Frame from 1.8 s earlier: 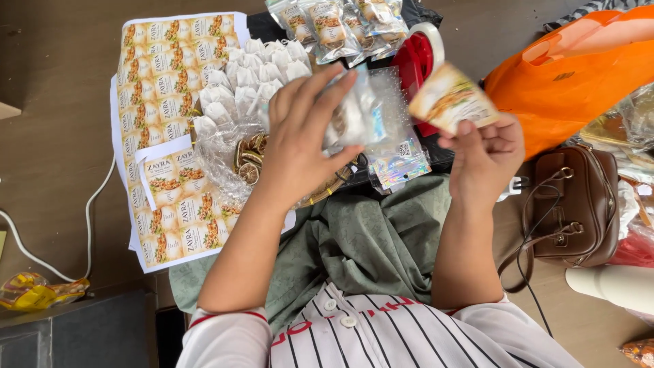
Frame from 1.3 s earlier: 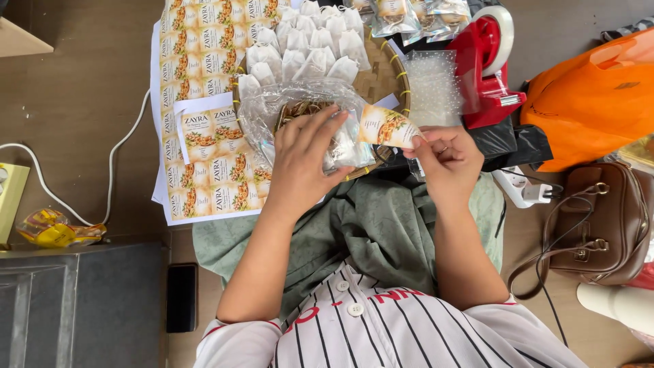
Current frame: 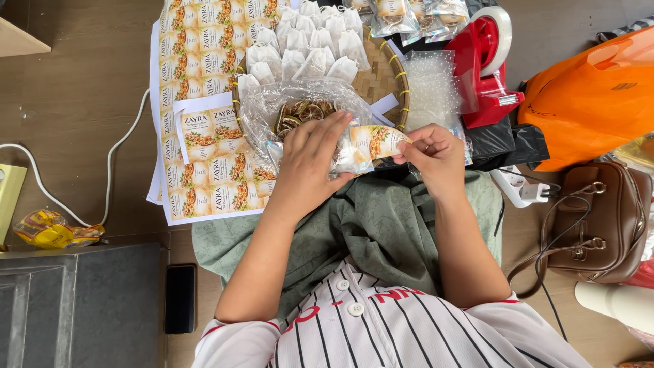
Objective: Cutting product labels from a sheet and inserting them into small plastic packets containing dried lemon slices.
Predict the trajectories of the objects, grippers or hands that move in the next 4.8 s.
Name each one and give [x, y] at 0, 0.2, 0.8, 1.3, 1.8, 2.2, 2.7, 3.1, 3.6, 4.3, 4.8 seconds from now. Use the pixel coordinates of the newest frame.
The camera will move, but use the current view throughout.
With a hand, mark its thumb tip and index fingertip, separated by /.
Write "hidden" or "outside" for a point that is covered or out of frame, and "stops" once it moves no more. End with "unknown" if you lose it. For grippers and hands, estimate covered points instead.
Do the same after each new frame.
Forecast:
ZAYRA paper label: [380, 142] [374, 146] [362, 149] [363, 146] [365, 140] [358, 137] [355, 139] [363, 134] [362, 132] [364, 131] [358, 133]
small clear holographic zip packet: [325, 152] [325, 153] [331, 151] [333, 149] [341, 143] [344, 137] stops
left hand: [348, 177]/[349, 116] [349, 177]/[352, 117] [350, 176]/[355, 111] [353, 172]/[358, 109] [358, 170]/[366, 105] [327, 171]/[319, 119] [328, 167]/[322, 123] [330, 168]/[326, 124] [331, 159]/[326, 124] [332, 149]/[326, 119] [324, 153]/[321, 121]
right hand: [399, 145]/[406, 140] [395, 149]/[401, 145] [378, 153]/[382, 143] [382, 140]/[377, 131] [366, 148]/[370, 131] [370, 140]/[375, 125] [378, 140]/[381, 120] [382, 137]/[382, 117] [386, 129]/[385, 117] [372, 132]/[375, 122] [372, 133]/[373, 127]

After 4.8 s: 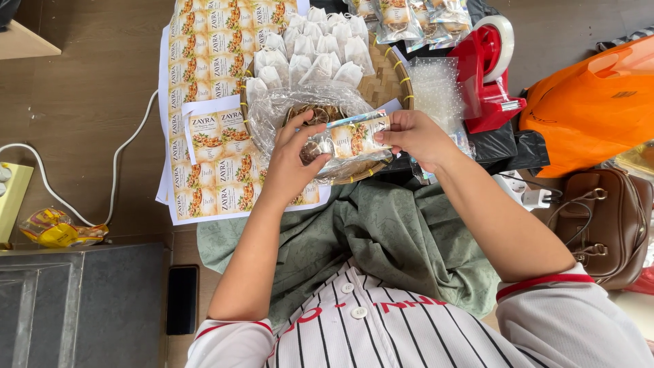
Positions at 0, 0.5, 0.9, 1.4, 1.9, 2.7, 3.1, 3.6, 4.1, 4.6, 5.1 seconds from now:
left hand: [328, 157]/[324, 126] [326, 154]/[320, 126] [329, 158]/[325, 135] [320, 153]/[307, 123] [327, 154]/[303, 118] [333, 158]/[319, 130] [330, 155]/[308, 129] stops
right hand: [374, 138]/[376, 133] [365, 150]/[372, 128] [371, 138]/[373, 124] [368, 145]/[371, 128] [372, 131]/[372, 120] [370, 134]/[370, 127] [368, 129]/[369, 122] [374, 139]/[374, 132] [372, 132]/[372, 131] stops

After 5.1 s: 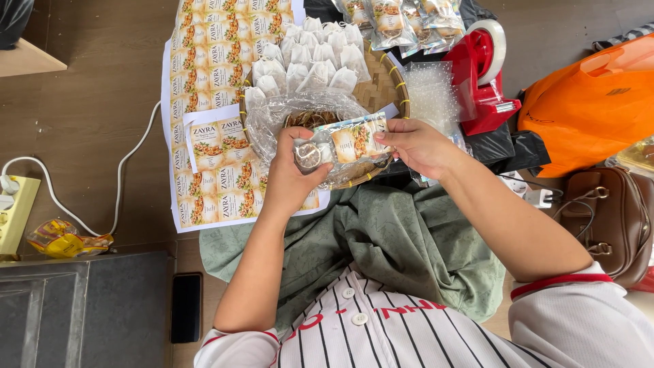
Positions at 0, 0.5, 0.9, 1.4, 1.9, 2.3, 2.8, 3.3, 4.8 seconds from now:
left hand: [329, 164]/[307, 134] [329, 163]/[306, 135] [330, 165]/[307, 136] [330, 166]/[308, 139] [333, 164]/[311, 136] [333, 161]/[313, 137] [331, 158]/[310, 136] [332, 159]/[309, 138] [320, 149]/[307, 122]
right hand: [370, 135]/[368, 138] [363, 158]/[362, 139] [362, 141]/[360, 137] [368, 142]/[365, 137] [364, 146]/[364, 139] [373, 137]/[372, 135] [372, 128]/[371, 133] [371, 133]/[371, 133] [381, 128]/[377, 124]

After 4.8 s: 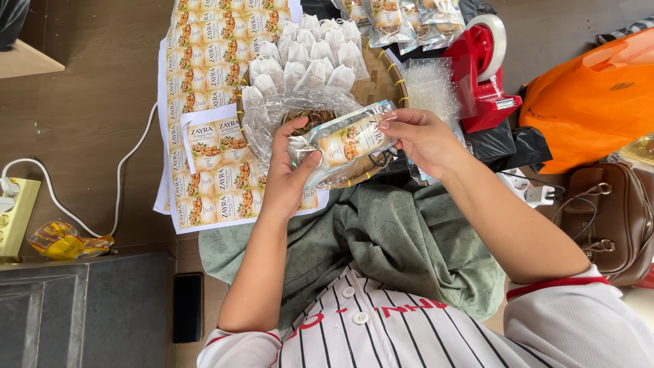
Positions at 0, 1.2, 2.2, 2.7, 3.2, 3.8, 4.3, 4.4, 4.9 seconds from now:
ZAYRA paper label: [350, 141] [347, 147] [365, 170] [355, 203] [352, 208] [356, 217] [367, 196] [364, 189] [355, 181]
small clear holographic zip packet: [343, 143] [343, 145] [364, 165] [353, 197] [351, 202] [356, 208] [364, 190] [362, 183] [353, 173]
left hand: [317, 149]/[304, 121] [318, 151]/[302, 132] [330, 194]/[301, 144] [372, 202]/[372, 164] [375, 202]/[371, 179] [369, 193]/[373, 198] [354, 165]/[355, 162] [349, 156]/[348, 157] [344, 143]/[341, 150]
right hand: [379, 126]/[376, 123] [376, 143]/[373, 134] [382, 142]/[381, 128] [359, 184]/[355, 170] [359, 185]/[354, 185] [357, 183]/[357, 163] [367, 163]/[366, 156] [365, 150]/[364, 145] [354, 144]/[355, 142]

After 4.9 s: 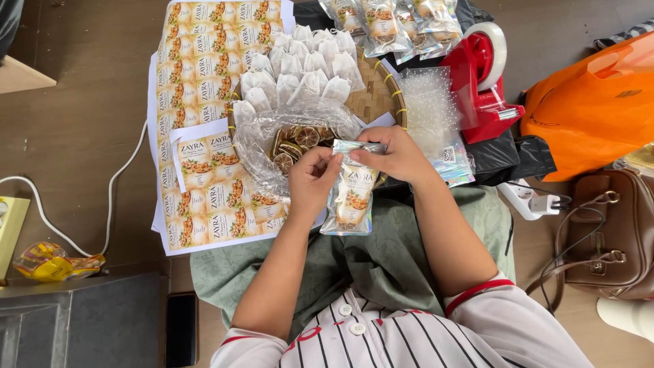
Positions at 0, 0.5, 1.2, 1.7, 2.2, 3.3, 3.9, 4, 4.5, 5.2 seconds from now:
right hand: [353, 158]/[354, 155] [353, 154]/[358, 157] [354, 156]/[357, 158] [354, 159]/[357, 159] [366, 158]/[367, 155] [369, 159]/[374, 157] [366, 164]/[367, 161] [365, 162]/[366, 160] [359, 166]/[360, 166] [361, 162]/[373, 159]

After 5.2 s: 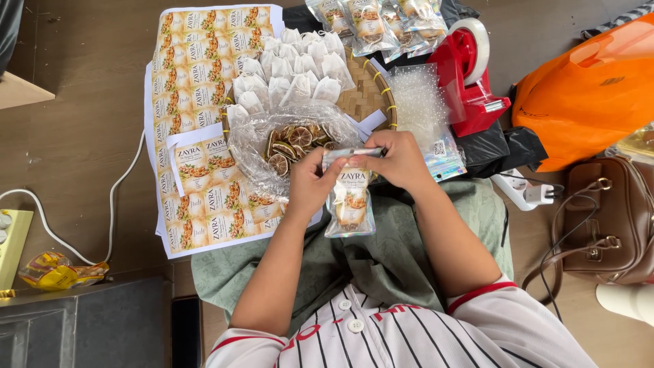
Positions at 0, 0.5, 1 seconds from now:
right hand: [353, 161]/[365, 157] [363, 153]/[372, 160] [360, 153]/[368, 158]

